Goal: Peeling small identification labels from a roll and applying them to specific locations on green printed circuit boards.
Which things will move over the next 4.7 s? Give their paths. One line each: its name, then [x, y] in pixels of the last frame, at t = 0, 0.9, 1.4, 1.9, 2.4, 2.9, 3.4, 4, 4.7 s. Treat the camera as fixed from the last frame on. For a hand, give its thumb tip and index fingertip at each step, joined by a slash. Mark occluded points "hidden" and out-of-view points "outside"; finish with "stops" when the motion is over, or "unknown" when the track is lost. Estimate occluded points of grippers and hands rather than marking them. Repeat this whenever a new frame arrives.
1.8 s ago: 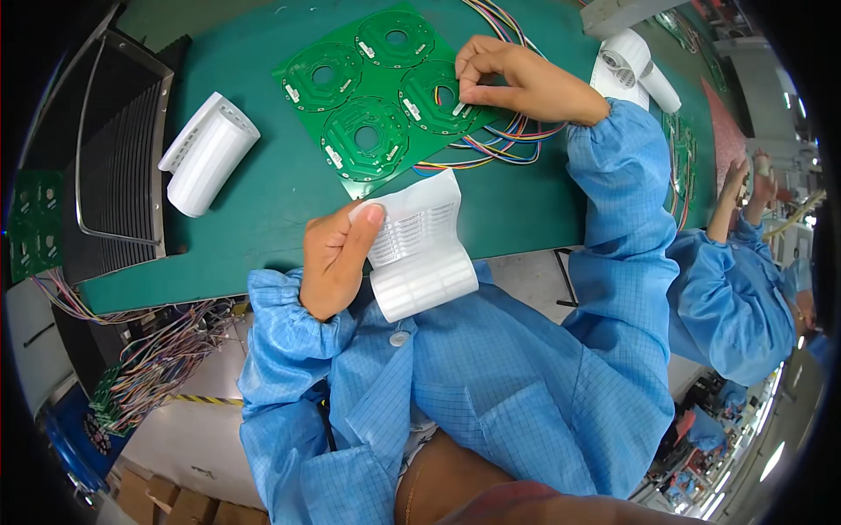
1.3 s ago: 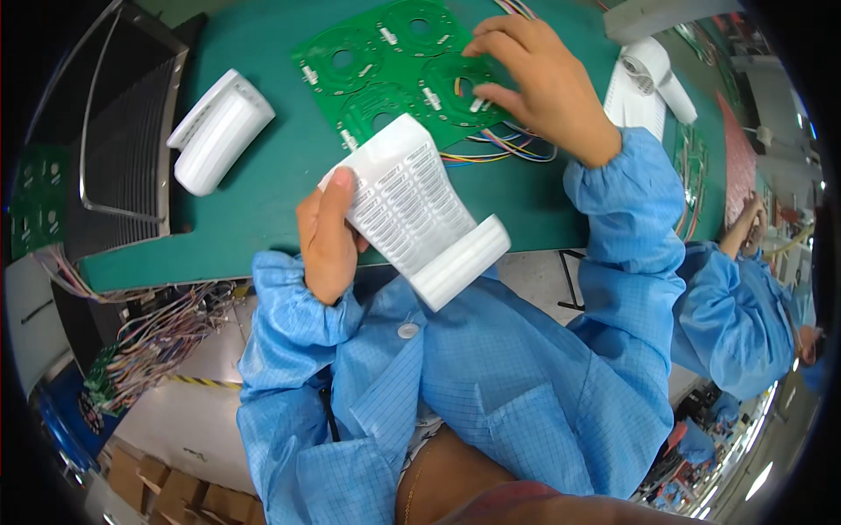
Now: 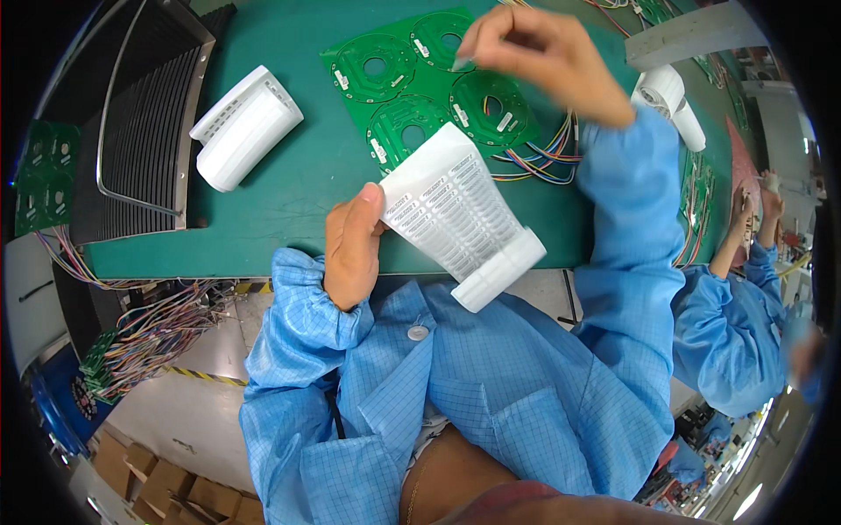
white strip of rectangular text labels: [456, 217] [457, 214] [456, 239] [454, 204] [459, 211] [438, 209] [428, 227] [395, 271] [392, 271]
left hand: [361, 185]/[413, 195] [362, 176]/[408, 176] [361, 177]/[412, 179] [365, 180]/[411, 189] [373, 188]/[410, 198] [342, 177]/[392, 163] [380, 179]/[390, 168] [371, 244]/[372, 233] [361, 247]/[365, 235]
right hand: [479, 66]/[478, 59] [439, 122]/[437, 107] [422, 199]/[420, 178] [416, 55]/[414, 50] [401, 60]/[413, 54] [440, 170]/[417, 138] [438, 178]/[430, 151] [450, 135]/[453, 130] [453, 145]/[443, 122]

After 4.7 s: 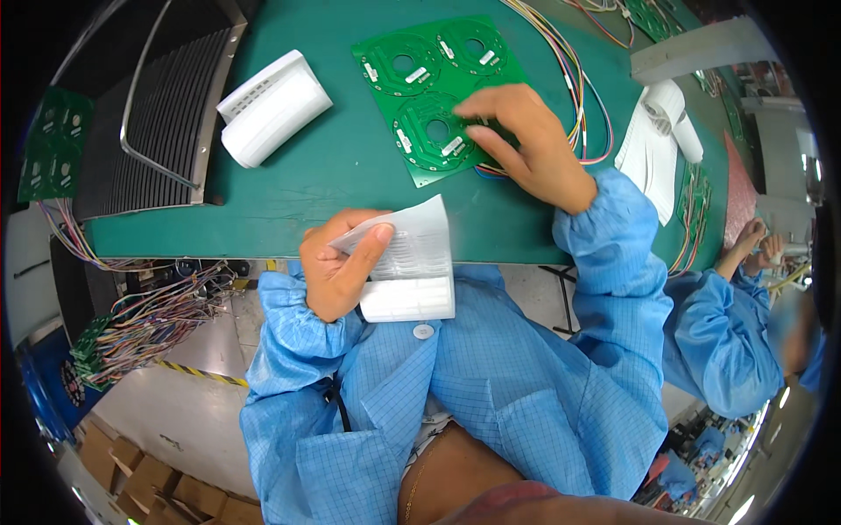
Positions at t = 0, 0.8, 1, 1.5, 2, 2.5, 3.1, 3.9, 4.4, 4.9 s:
white strip of rectangular text labels: [407, 260] [98, 195] [95, 163] [97, 190] stops
white roll of square QR labels: [273, 109] [273, 109] [273, 109] [273, 109] [455, 195] [461, 193] [464, 279] [476, 271] [479, 227] [463, 209]
green circuit board panel with wires: [447, 94] [454, 61] outside [456, 95] [465, 96] stops
left hand: [385, 229]/[387, 219] [54, 230]/[53, 214] [63, 193]/[63, 190] [235, 98]/[243, 46] [427, 127]/[424, 115] [435, 120]/[429, 122] [454, 235]/[457, 234] [445, 234]/[454, 229] [418, 186]/[429, 170] [391, 166]/[402, 162]
right hand: [476, 139]/[467, 117] [508, 122]/[483, 99] [593, 46]/[602, 20] [538, 55]/[526, 45] [486, 139]/[472, 82] [473, 140]/[475, 109] [532, 98]/[529, 94] [527, 110]/[537, 107] [500, 43]/[505, 42] [491, 39]/[494, 24]

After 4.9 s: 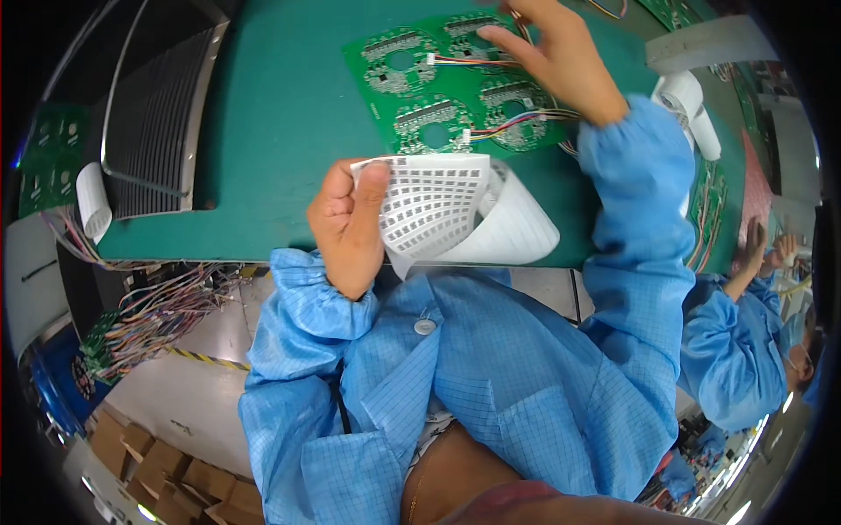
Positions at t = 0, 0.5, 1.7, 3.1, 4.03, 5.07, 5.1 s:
white roll of square QR labels: [453, 213] [446, 220] [281, 210] [262, 64] stops
green circuit board panel with wires: [453, 87] [453, 87] [453, 87] [465, 101] hidden [57, 160] [56, 159]
left hand: [374, 168]/[388, 163] [377, 164]/[398, 159] [168, 144]/[196, 119] [444, 212]/[446, 126] unknown
right hand: [485, 24]/[489, 8] [422, 170]/[419, 148] [475, 116]/[483, 109] [499, 74]/[521, 54] [480, 390]/[446, 378] outside outside

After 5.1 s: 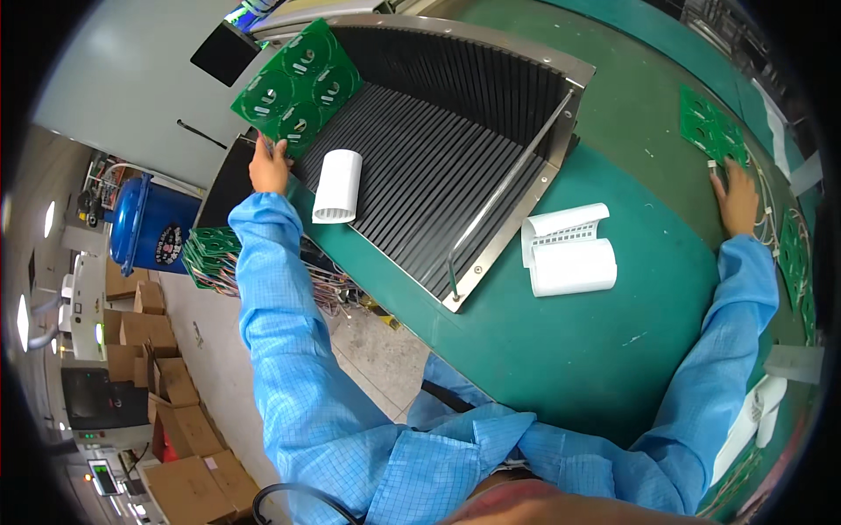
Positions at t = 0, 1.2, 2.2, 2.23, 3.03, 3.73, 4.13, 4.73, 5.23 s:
white strip of rectangular text labels: [338, 186] [338, 186] [426, 353] [445, 358] [509, 345] [598, 441] [599, 454] [596, 456] [577, 449]
green circuit board panel with wires: [712, 129] [793, 200] [646, 327] [645, 326] [663, 370] [647, 357] stops
left hand: [283, 138]/[273, 136] [326, 194]/[308, 144] [416, 343]/[425, 293] [439, 347]/[447, 303] [504, 338]/[505, 303] [583, 413]/[603, 371] [611, 403]/[619, 402] [606, 414]/[609, 414] [591, 422]/[589, 416]
right hand: [719, 178]/[731, 162] [791, 268]/[812, 230] [691, 309]/[689, 301] [688, 306]/[686, 296] [650, 431]/[643, 413] [621, 416]/[612, 399] [616, 426]/[637, 413] [608, 431]/[622, 432] [702, 358]/[701, 353]

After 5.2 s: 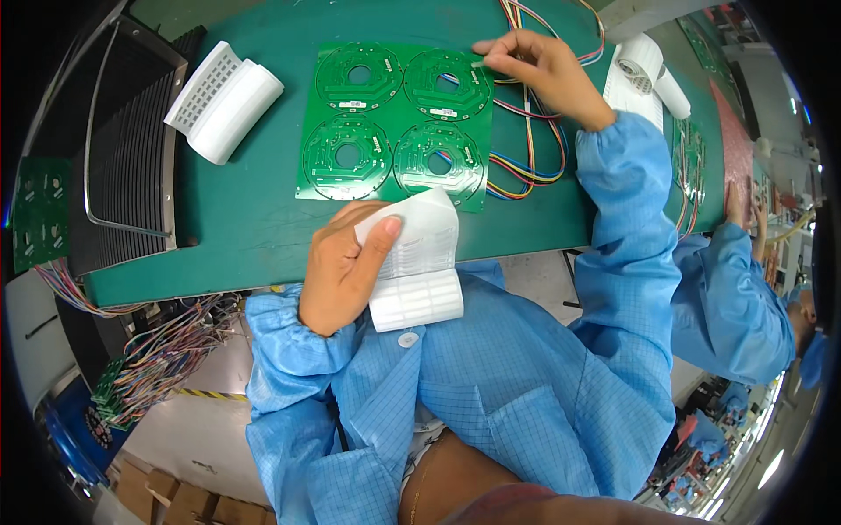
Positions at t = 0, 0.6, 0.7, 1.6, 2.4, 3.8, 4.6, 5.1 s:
white strip of rectangular text labels: [414, 260] [380, 241] [382, 246] [404, 229] [413, 250] [399, 222] [401, 251] [393, 229]
left hand: [394, 218]/[401, 215] [326, 199]/[325, 173] [324, 195]/[315, 168] [370, 198]/[350, 162] [372, 199]/[366, 180] [348, 184]/[339, 163] [381, 200]/[374, 175] [335, 186]/[339, 169]
right hand: [496, 60]/[493, 59] [500, 100]/[501, 101] [496, 101]/[498, 101] [419, 181]/[402, 147] [385, 192]/[381, 177] [399, 162]/[380, 139] [364, 85]/[374, 75] [362, 108]/[346, 81]

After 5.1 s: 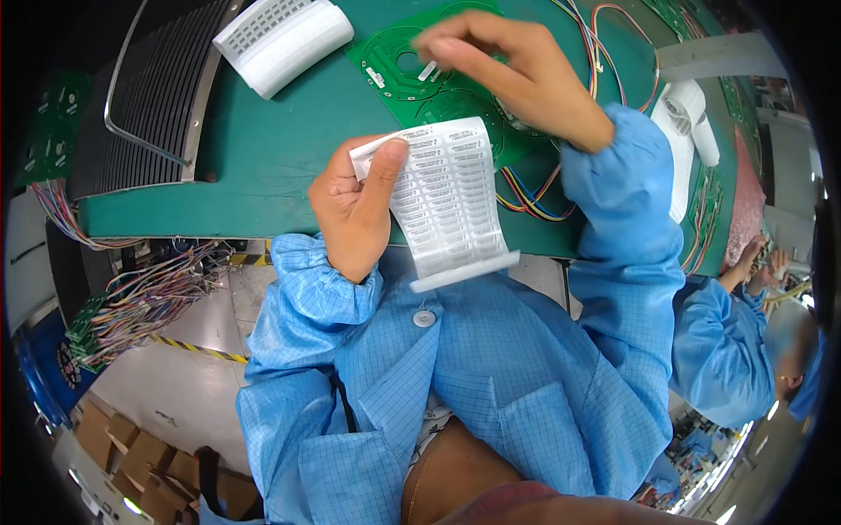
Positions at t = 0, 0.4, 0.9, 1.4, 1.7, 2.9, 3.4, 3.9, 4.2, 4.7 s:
white strip of rectangular text labels: [444, 203] [446, 216] [446, 225] [347, 249] [351, 252] [291, 233] [250, 235] [342, 308] [374, 318] [375, 311]
white roll of square QR labels: [284, 43] [284, 43] [284, 43] [284, 43] [284, 43] [284, 43] [365, 235] [421, 263] [449, 257] [451, 265]
left hand: [396, 145]/[399, 131] [400, 150]/[400, 138] [387, 159]/[390, 150] [296, 206]/[297, 183] [292, 202]/[295, 184] [231, 142]/[227, 161] [193, 174]/[188, 164] [374, 174]/[375, 165] [400, 185]/[400, 175] [410, 212]/[408, 197]
right hand: [439, 75]/[429, 45] [440, 150]/[441, 122] [457, 147]/[467, 131] [492, 146]/[496, 138] [488, 154]/[487, 128] outside [360, 105]/[376, 109] [420, 168]/[407, 128] [432, 175]/[432, 153] [548, 79]/[549, 78]

